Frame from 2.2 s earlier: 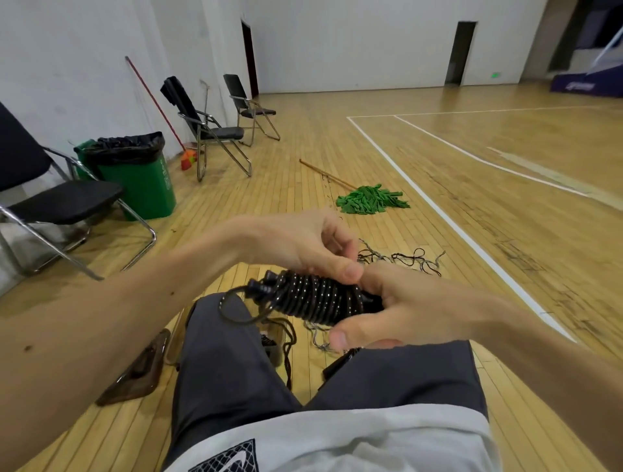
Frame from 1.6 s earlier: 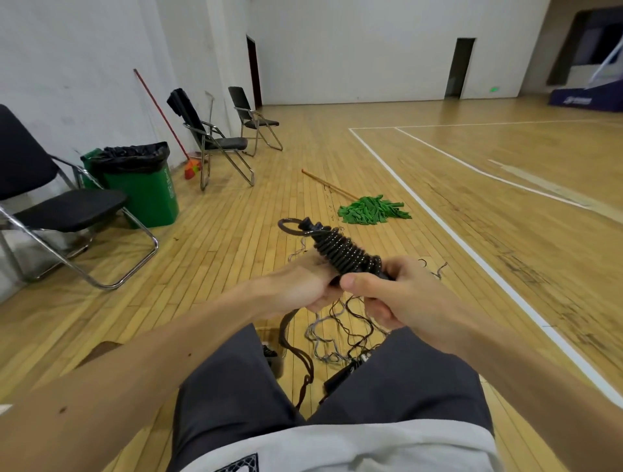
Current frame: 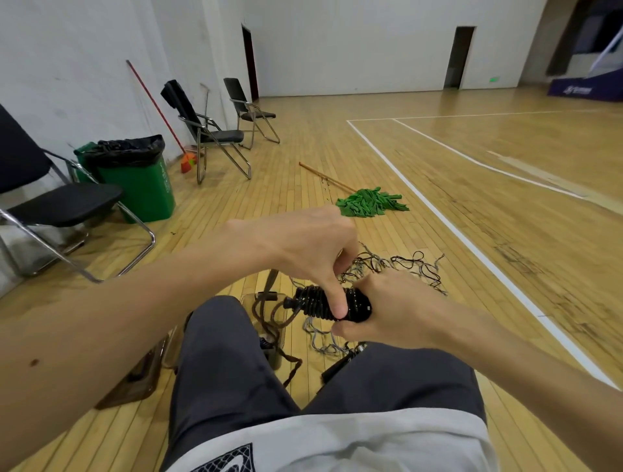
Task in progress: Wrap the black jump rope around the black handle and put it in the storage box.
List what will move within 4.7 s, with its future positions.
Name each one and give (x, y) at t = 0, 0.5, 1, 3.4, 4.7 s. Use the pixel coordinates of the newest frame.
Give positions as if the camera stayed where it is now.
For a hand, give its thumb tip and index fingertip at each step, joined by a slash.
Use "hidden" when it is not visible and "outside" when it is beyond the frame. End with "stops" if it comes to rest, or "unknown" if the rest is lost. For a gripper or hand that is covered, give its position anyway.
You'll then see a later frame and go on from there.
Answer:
black jump rope with black handles: (326, 303) (324, 315) (339, 250) (343, 245) (330, 283)
left hand: (352, 316)/(333, 274) (380, 306)/(347, 286) (336, 251)/(342, 265) (337, 256)/(328, 275) (353, 279)/(336, 266)
right hand: (328, 324)/(363, 316) (329, 348)/(364, 341) (329, 279)/(349, 292) (319, 288)/(330, 273) (324, 305)/(355, 321)

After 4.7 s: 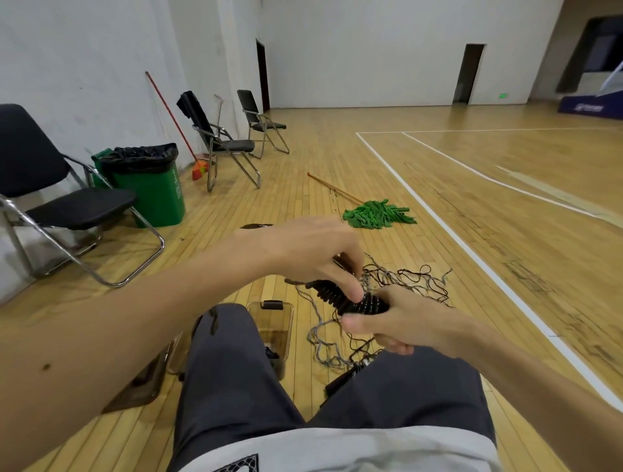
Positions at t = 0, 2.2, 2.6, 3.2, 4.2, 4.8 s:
black jump rope with black handles: (341, 296) (333, 306) (319, 304) (329, 238) (207, 339) (212, 368)
right hand: (335, 317)/(365, 334) (326, 293)/(332, 319) (312, 284)/(336, 326) (327, 219)/(314, 251) (204, 319)/(202, 330) (200, 342)/(205, 361)

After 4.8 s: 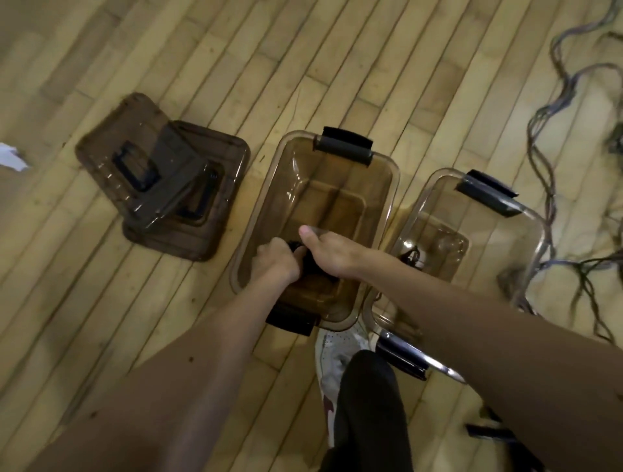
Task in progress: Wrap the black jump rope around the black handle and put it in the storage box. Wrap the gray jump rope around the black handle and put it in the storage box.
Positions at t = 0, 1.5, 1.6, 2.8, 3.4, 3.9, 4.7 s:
black jump rope with black handles: (310, 263) (375, 264) (375, 264) (375, 264) (375, 264) (375, 264) hidden
gray jump rope with black handles: (547, 219) outside outside outside outside outside hidden
left hand: (298, 251)/(291, 259) outside outside outside outside unknown
right hand: (299, 221)/(300, 249) (566, 467)/outside outside outside outside unknown

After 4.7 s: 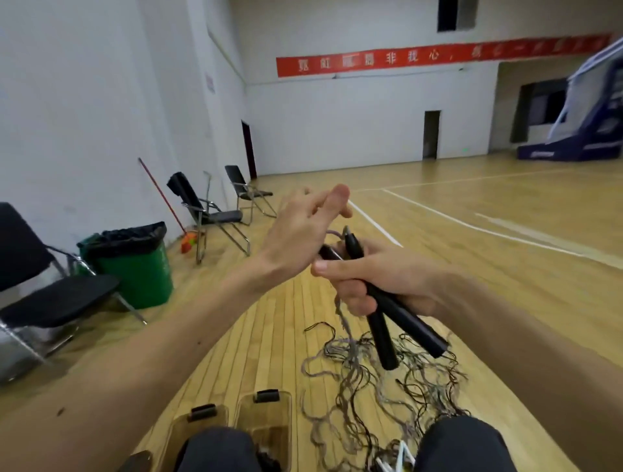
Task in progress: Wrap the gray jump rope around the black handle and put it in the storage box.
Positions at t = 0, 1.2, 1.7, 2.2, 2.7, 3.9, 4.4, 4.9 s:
gray jump rope with black handles: (375, 297) (354, 326) (347, 336) (352, 361) (335, 374) (345, 373) (331, 464) (337, 439)
left hand: (341, 183)/(352, 219) (289, 257)/(276, 296) (277, 253)/(279, 282) (318, 271)/(304, 317) (321, 294)/(301, 336) (344, 401)/(337, 426) (339, 437)/(313, 446) (356, 392)/(356, 400)
right hand: (309, 269)/(327, 273) (304, 324)/(298, 335) (308, 340)/(305, 347) (306, 356)/(309, 369) (307, 383)/(327, 415) (342, 407)/(365, 418) outside outside

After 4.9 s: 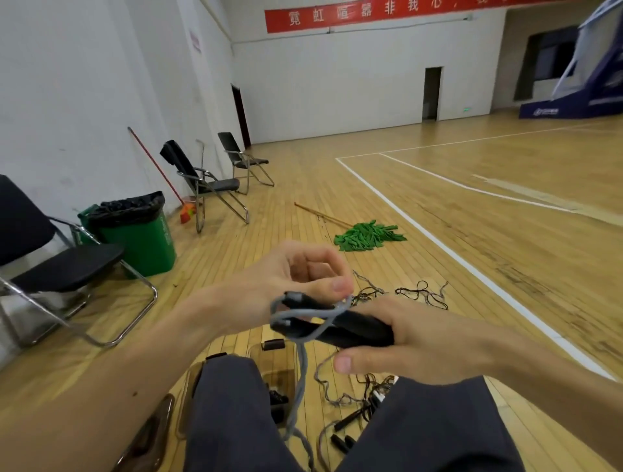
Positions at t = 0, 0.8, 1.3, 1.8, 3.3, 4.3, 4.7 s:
gray jump rope with black handles: (336, 323) (402, 220) (362, 259) (317, 324) (364, 259) (327, 295) (316, 303)
left hand: (351, 287)/(350, 295) (347, 249)/(367, 237) (340, 264)/(334, 266) (347, 275)/(343, 278) (338, 305)/(332, 314) (355, 280)/(333, 262) (343, 273)/(329, 273)
right hand: (329, 361)/(362, 359) (373, 245)/(381, 260) (341, 278)/(357, 292) (315, 356)/(335, 362) (355, 268)/(371, 300) (322, 307)/(362, 329) (317, 314)/(353, 339)

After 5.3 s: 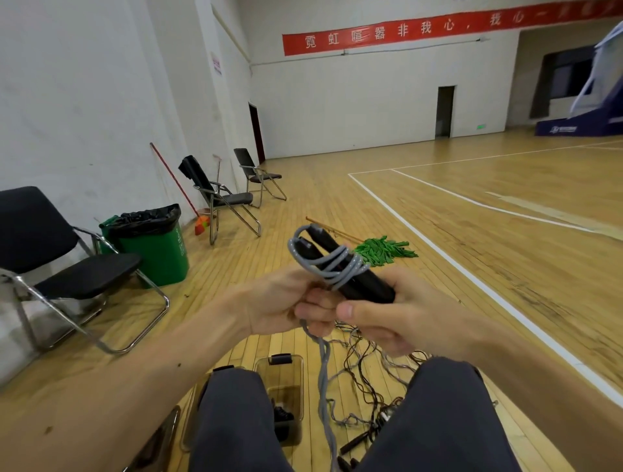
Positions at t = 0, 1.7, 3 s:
gray jump rope with black handles: (341, 270) (336, 330) (365, 280)
right hand: (337, 317)/(360, 321) (336, 368)/(360, 372) (352, 321)/(361, 334)

